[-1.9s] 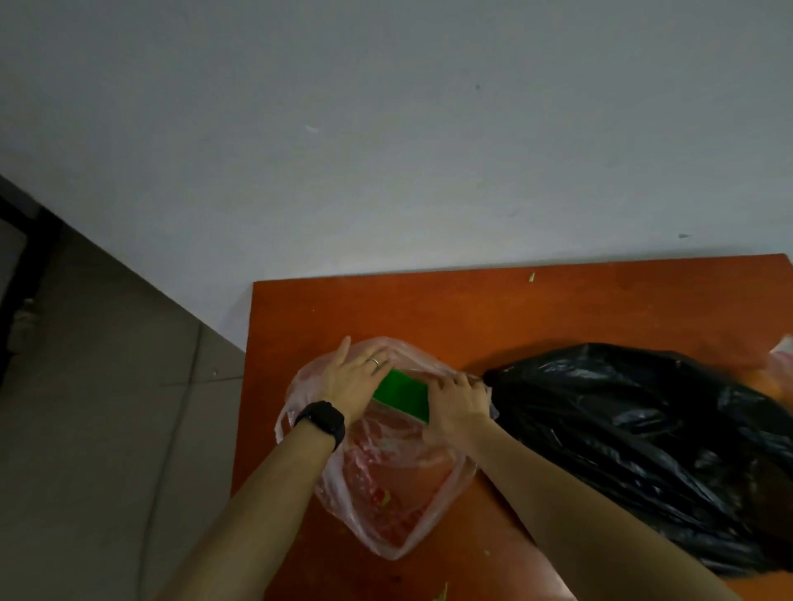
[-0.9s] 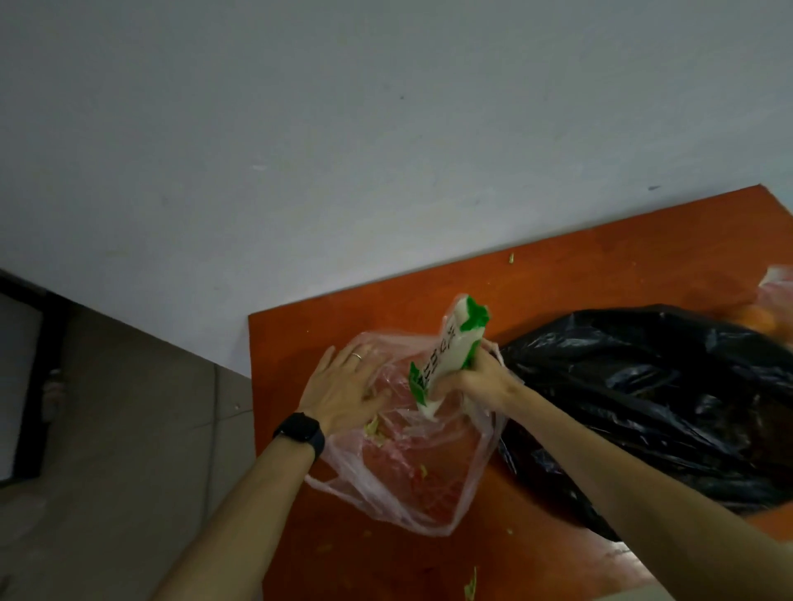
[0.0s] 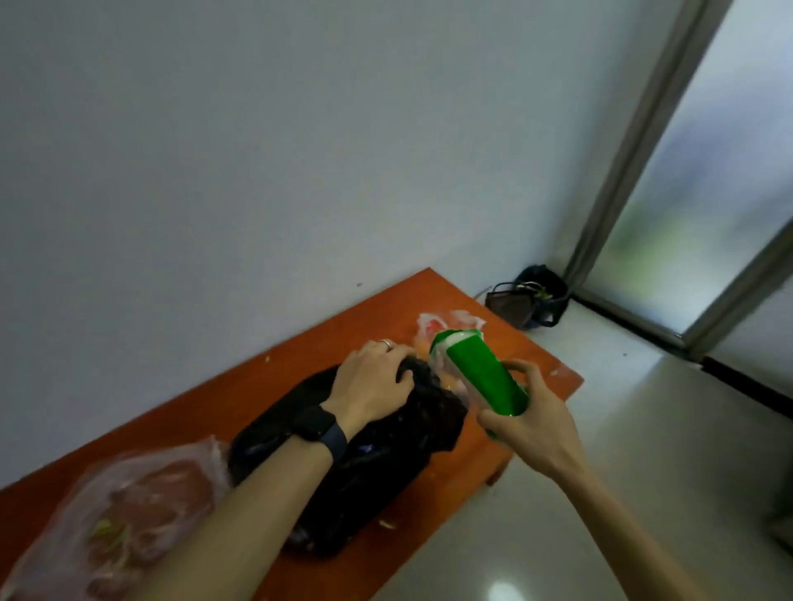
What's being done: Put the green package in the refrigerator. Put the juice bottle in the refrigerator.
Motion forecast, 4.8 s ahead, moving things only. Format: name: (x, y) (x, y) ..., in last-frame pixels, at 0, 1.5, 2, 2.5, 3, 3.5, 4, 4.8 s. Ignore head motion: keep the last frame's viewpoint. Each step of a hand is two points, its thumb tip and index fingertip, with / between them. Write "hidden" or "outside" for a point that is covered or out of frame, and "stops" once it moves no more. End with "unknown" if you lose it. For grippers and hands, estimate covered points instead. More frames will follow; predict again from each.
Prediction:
green and white package: (478, 374) outside hidden hidden hidden hidden hidden hidden
left hand: (420, 367)/(423, 348) outside outside outside unknown

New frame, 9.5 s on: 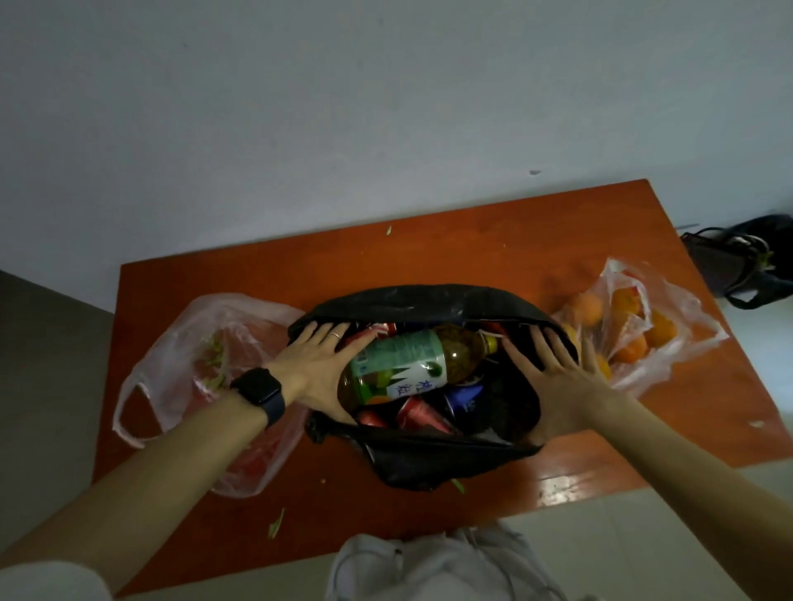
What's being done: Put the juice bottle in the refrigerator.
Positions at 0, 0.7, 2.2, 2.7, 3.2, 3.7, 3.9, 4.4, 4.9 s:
orange juice bottle: (411, 364) (436, 360) (496, 299) outside hidden hidden hidden hidden hidden
black plastic bag: (428, 390) (451, 424) (451, 424) (451, 424) hidden hidden hidden hidden hidden
left hand: (361, 426)/(372, 330) (443, 375)/(449, 328) (560, 322)/(507, 214) outside unknown
right hand: (519, 440)/(511, 334) (496, 378)/(497, 348) (518, 394)/(548, 310) outside unknown

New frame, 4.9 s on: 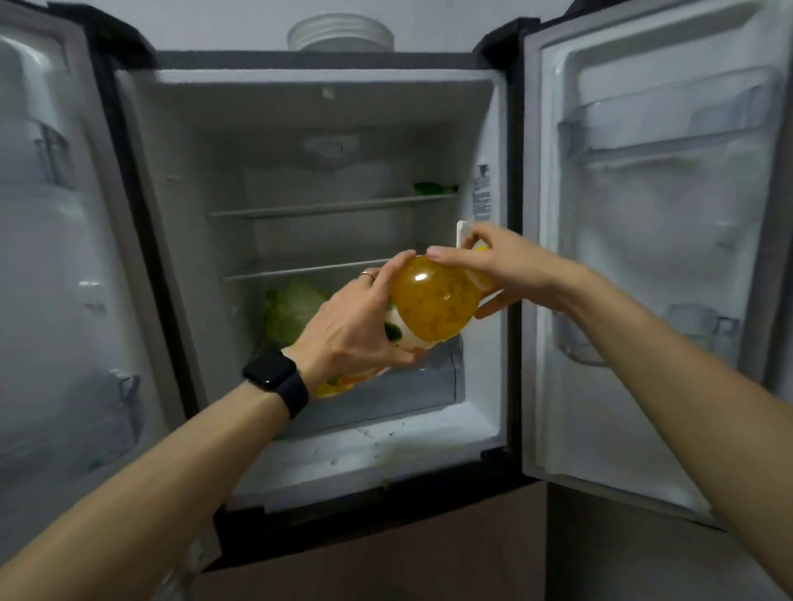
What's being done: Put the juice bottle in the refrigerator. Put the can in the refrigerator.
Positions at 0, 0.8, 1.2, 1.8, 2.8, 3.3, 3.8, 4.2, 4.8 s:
orange juice bottle: (403, 318) (428, 229) (423, 219) (416, 218) (400, 226) (400, 226) hidden hidden hidden
left hand: (429, 356)/(415, 247) (434, 266)/(439, 205) (425, 233)/(427, 202) (427, 223)/(415, 208) (419, 253)/(413, 233) (365, 358)/(356, 331) outside unknown
right hand: (431, 249)/(451, 250) (455, 230)/(486, 227) (439, 227)/(461, 219) (438, 235)/(450, 225) (436, 273)/(441, 246) (408, 349)/(395, 328) outside unknown

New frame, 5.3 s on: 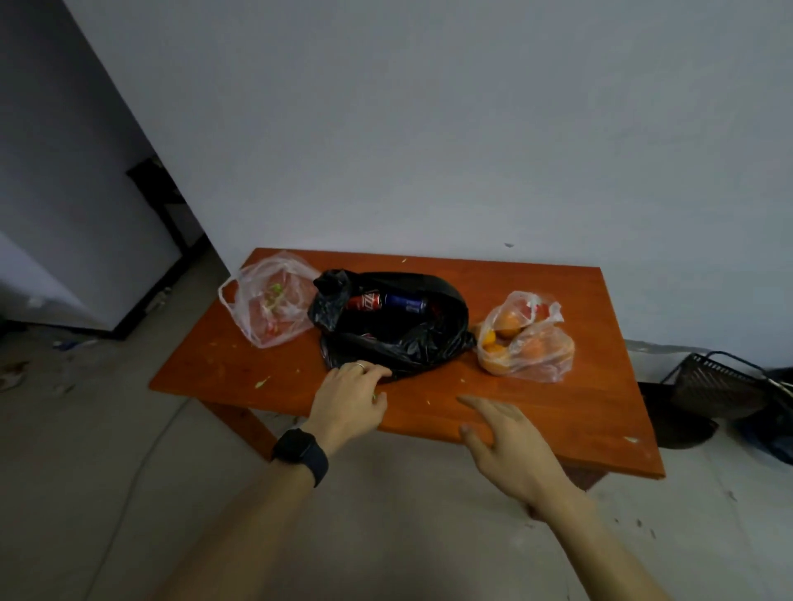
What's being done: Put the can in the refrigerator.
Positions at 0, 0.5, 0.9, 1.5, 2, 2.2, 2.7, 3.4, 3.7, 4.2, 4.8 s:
red cola can: (364, 301) (364, 301) (364, 301) (364, 301) (364, 301) (372, 302) (371, 283) (525, 288) outside hidden hidden
blue Pepsi can: (405, 304) (405, 304) (405, 304) (405, 304) (405, 304) (394, 308) (399, 296) (566, 379) outside hidden hidden
black plastic bag: (392, 322) (392, 322) (385, 328) (380, 328) (368, 293) stops
left hand: (385, 387)/(388, 363) (372, 304)/(377, 295) (361, 289)/(369, 280) (358, 285)/(359, 298) (364, 284)/(364, 281) (368, 306)/(373, 286) (368, 289)/(372, 271) (543, 318)/(565, 269) outside unknown
right hand: (460, 420)/(458, 389) (405, 317)/(410, 298) (393, 290)/(408, 278) (432, 291)/(431, 298) (412, 283)/(414, 279) (392, 303)/(400, 289) (393, 300)/(408, 283) (527, 385)/(597, 362) outside unknown

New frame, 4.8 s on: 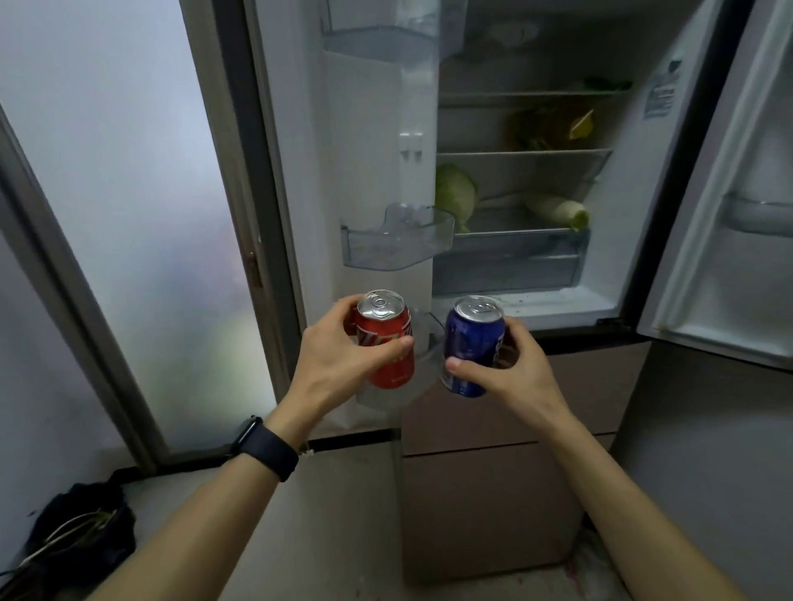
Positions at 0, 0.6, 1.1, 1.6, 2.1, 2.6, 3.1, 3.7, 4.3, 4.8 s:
red cola can: (384, 338) (394, 332) (390, 349) (397, 346) (404, 354) (411, 336) hidden hidden hidden hidden
blue Pepsi can: (473, 346) (431, 315) (419, 333) (406, 325) (414, 326) (437, 316) hidden hidden hidden hidden
left hand: (411, 343)/(378, 297) (420, 335)/(374, 311) (392, 344)/(368, 321) (386, 332)/(370, 324) (390, 327)/(373, 319) (370, 427)/(350, 401) unknown
right hand: (450, 362)/(475, 318) (422, 342)/(420, 297) (420, 347)/(407, 308) (409, 346)/(399, 302) (418, 334)/(401, 296) (434, 386)/(420, 371) outside unknown

